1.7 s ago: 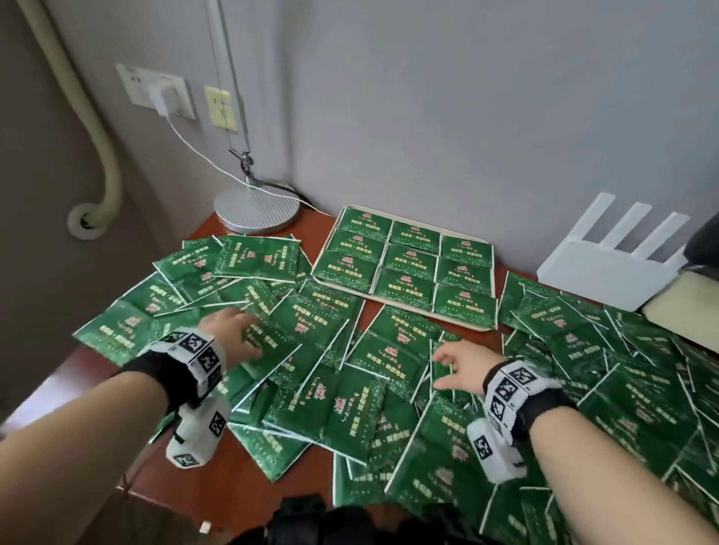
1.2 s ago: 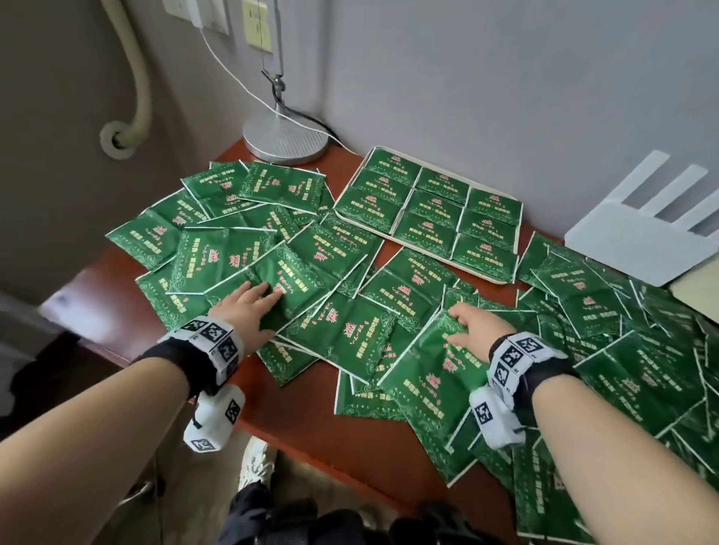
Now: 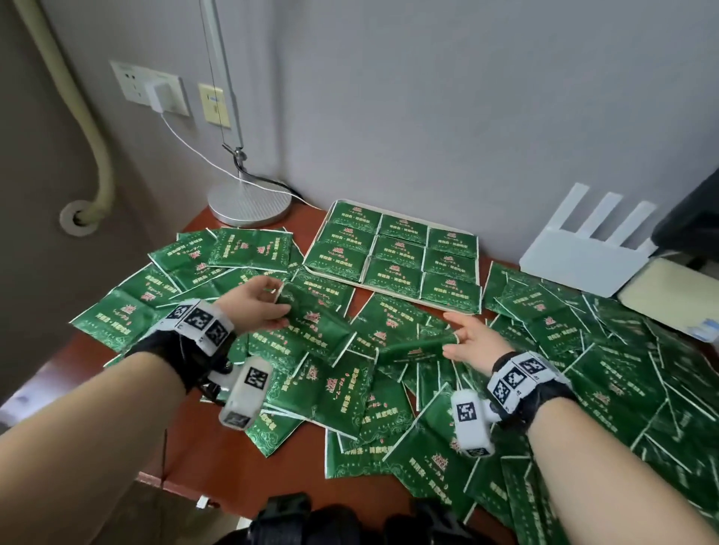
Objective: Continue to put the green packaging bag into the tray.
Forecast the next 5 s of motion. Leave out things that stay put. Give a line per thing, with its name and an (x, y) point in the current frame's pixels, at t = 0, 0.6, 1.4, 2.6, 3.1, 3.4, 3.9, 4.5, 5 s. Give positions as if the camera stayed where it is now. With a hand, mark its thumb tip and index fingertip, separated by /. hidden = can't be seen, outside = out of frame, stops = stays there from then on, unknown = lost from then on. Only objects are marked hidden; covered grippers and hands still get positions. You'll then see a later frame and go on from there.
green packaging bag: (315, 324) (332, 329) (379, 320) (391, 267) (391, 270) (390, 271) stops
green packaging bag: (418, 348) (429, 329) (424, 300) (457, 287) (449, 291) stops
green packaging bag: (192, 324) (192, 324) (192, 324) hidden hidden hidden hidden hidden (205, 332)
green packaging bag: (298, 311) (298, 311) (298, 311) (298, 311) (298, 311) (298, 311) (298, 311) (298, 311) (280, 317)
left hand: (288, 313)/(289, 288) (306, 318)/(320, 310) (360, 301)/(362, 303) (370, 256)/(363, 258) (368, 259)/(364, 250) (366, 260)/(364, 246) (367, 257)/(365, 241) (263, 310)/(260, 295) (221, 356)/(241, 328)
right hand: (443, 349)/(442, 313) (455, 345)/(456, 331) (445, 308)/(434, 302) (482, 287)/(485, 293) (475, 290)/(479, 293) (479, 289)/(482, 291) (488, 284)/(486, 294) (401, 312)/(399, 312) (308, 329)/(327, 308)

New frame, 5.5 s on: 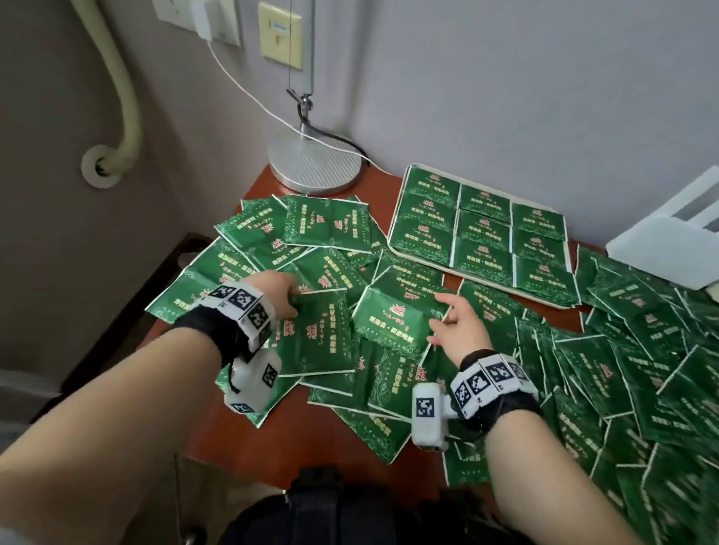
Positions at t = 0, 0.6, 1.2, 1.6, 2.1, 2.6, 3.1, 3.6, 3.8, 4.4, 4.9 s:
green packaging bag: (306, 331) (376, 267) (369, 281) (369, 278) (387, 245) (427, 201) (429, 211) stops
green packaging bag: (398, 315) (454, 304) (454, 298) (451, 304) (485, 263) (504, 224) (488, 232) stops
green packaging bag: (326, 273) (326, 273) (326, 273) (326, 273) (326, 273) (326, 273) (326, 273) (326, 273) (326, 273) (326, 273) (317, 294)
green packaging bag: (410, 276) (410, 276) (410, 276) (410, 276) (410, 276) (410, 276) (410, 276) (410, 276) (410, 276) (410, 276) (397, 298)
left hand: (296, 311)/(297, 293) (342, 268)/(345, 212) (346, 257)/(345, 259) (343, 284)/(341, 275) (361, 246)/(359, 234) (408, 196)/(403, 191) (406, 203)/(403, 201) (403, 202)/(405, 199) (403, 196)/(397, 192) (305, 279)/(297, 249) (295, 297)/(289, 279)
right hand: (432, 319)/(435, 295) (490, 291)/(482, 288) (480, 302)/(480, 295) (471, 316)/(473, 305) (507, 273)/(507, 271) (527, 224)/(535, 226) (520, 234)/(517, 237) (521, 238)/(512, 241) (530, 230)/(520, 234) (425, 304)/(443, 286) (426, 313)/(440, 291)

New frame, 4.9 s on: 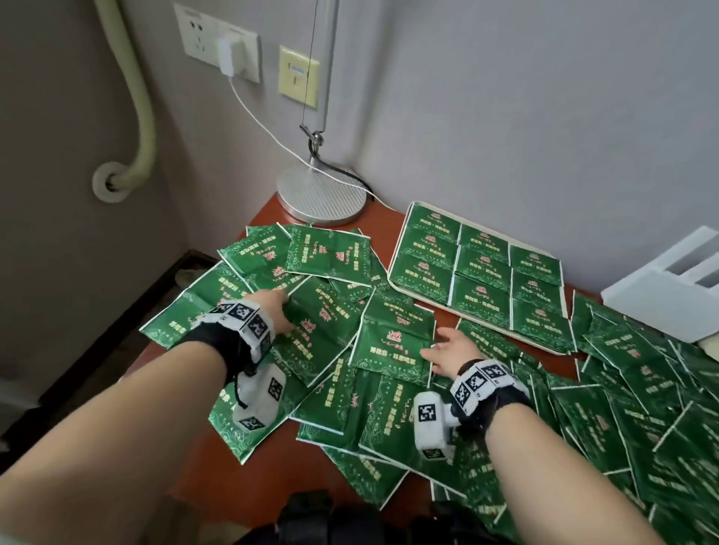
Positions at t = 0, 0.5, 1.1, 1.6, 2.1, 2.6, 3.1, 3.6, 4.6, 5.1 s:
green packaging bag: (315, 326) (328, 304) (328, 307) (331, 300) (347, 290) (427, 220) (437, 212) (437, 222) stops
green packaging bag: (394, 336) (407, 340) (415, 326) (412, 322) (420, 306) (548, 257) (499, 234) (488, 244) stops
left hand: (292, 328)/(287, 309) (307, 295)/(291, 259) (306, 302)/(300, 292) (306, 298)/(308, 299) (321, 301)/(326, 295) (402, 219)/(400, 221) (420, 208)/(413, 209) (412, 214)/(412, 215) (423, 189)/(414, 178) (297, 311)/(294, 284)
right hand: (423, 352)/(437, 329) (450, 338)/(451, 319) (441, 329)/(444, 316) (434, 331)/(439, 325) (445, 313)/(446, 324) (573, 264)/(564, 274) (520, 233)/(517, 241) (513, 249)/(510, 258) (535, 234)/(538, 227) (420, 349)/(424, 324)

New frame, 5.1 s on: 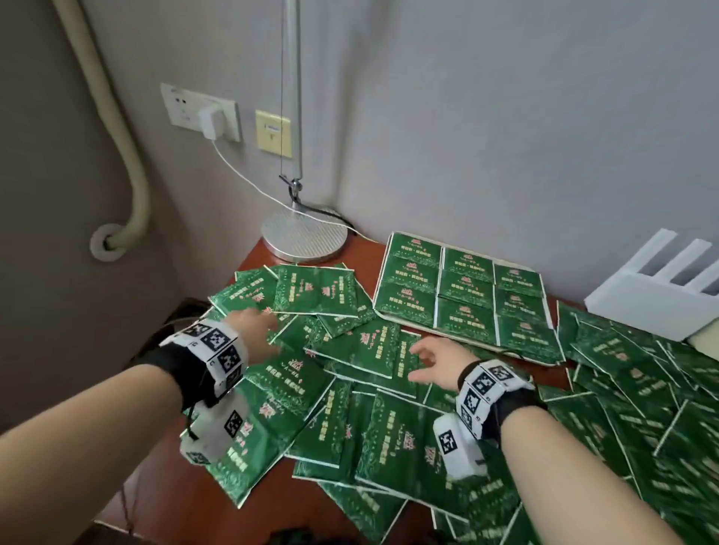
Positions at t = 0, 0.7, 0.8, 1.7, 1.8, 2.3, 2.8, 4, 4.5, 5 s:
green packaging bag: (249, 444) (259, 431) (267, 412) (280, 341) (299, 332) (314, 374) (308, 410) (394, 332) (522, 254) (530, 263)
green packaging bag: (413, 452) (417, 420) (420, 396) (418, 378) (422, 381) (422, 388) (423, 385) (517, 336) (580, 312) (519, 311)
left hand: (284, 349)/(280, 324) (253, 403)/(247, 378) (257, 393)/(252, 372) (264, 322)/(260, 316) (277, 328)/(281, 313) (291, 353)/(287, 352) (296, 399)/(301, 376) (365, 336)/(364, 331) (482, 257)/(476, 260) (499, 267)/(497, 265)
right hand: (405, 375)/(408, 349) (424, 390)/(434, 381) (435, 369)/(441, 367) (440, 399)/(439, 367) (446, 398)/(442, 371) (450, 393)/(450, 381) (446, 394)/(445, 383) (542, 347)/(542, 343) (611, 315)/(605, 316) (552, 311)/(551, 310)

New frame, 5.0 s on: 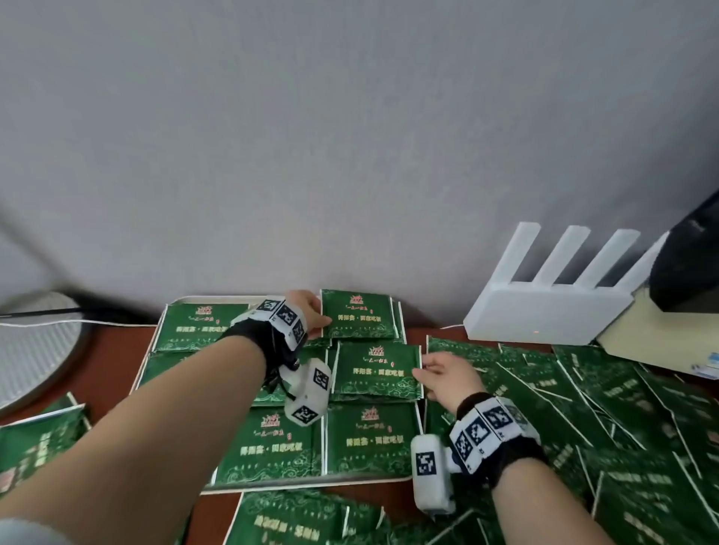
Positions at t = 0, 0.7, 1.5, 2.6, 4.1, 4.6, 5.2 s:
green packaging bag: outside outside outside outside outside outside (222, 436)
left hand: (329, 320)/(323, 319) (325, 327)/(321, 299) (62, 500)/(76, 433) outside outside outside outside
right hand: (413, 369)/(418, 359) (407, 363)/(410, 352) (305, 527)/(319, 455) outside outside outside (254, 452)/(287, 418)

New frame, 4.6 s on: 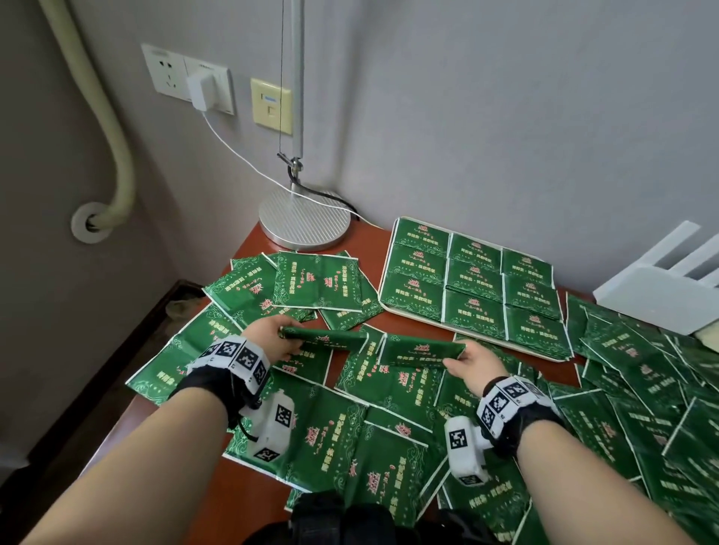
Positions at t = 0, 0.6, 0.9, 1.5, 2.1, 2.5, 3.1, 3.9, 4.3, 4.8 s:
green packaging bag: (322, 338) (378, 261) (423, 223) (423, 236) stops
green packaging bag: (422, 352) (493, 281) (510, 241) (478, 253) stops
green packaging bag: (391, 382) (391, 382) (391, 382) (391, 382) (391, 382) (391, 382) (385, 370) (378, 361) (387, 364) (374, 360)
green packaging bag: (474, 375) (474, 375) (474, 375) (474, 375) (474, 375) (474, 375) (462, 402) (474, 393) (474, 389) (485, 374)
left hand: (298, 344)/(306, 332) (357, 261)/(354, 260) (402, 218)/(397, 219) (400, 231)/(396, 231) (400, 225)/(395, 225) (376, 282)/(372, 277) (391, 431)/(409, 375) (356, 377)/(350, 351) (381, 404)/(380, 339) (384, 380)/(344, 346)
right hand: (443, 362)/(443, 353) (518, 291)/(523, 286) (534, 249)/(530, 249) (500, 259)/(502, 258) (508, 253)/(508, 253) (490, 307)/(487, 303) (485, 424)/(483, 411) (516, 404)/(514, 366) (517, 396)/(515, 360) (534, 381)/(531, 351)

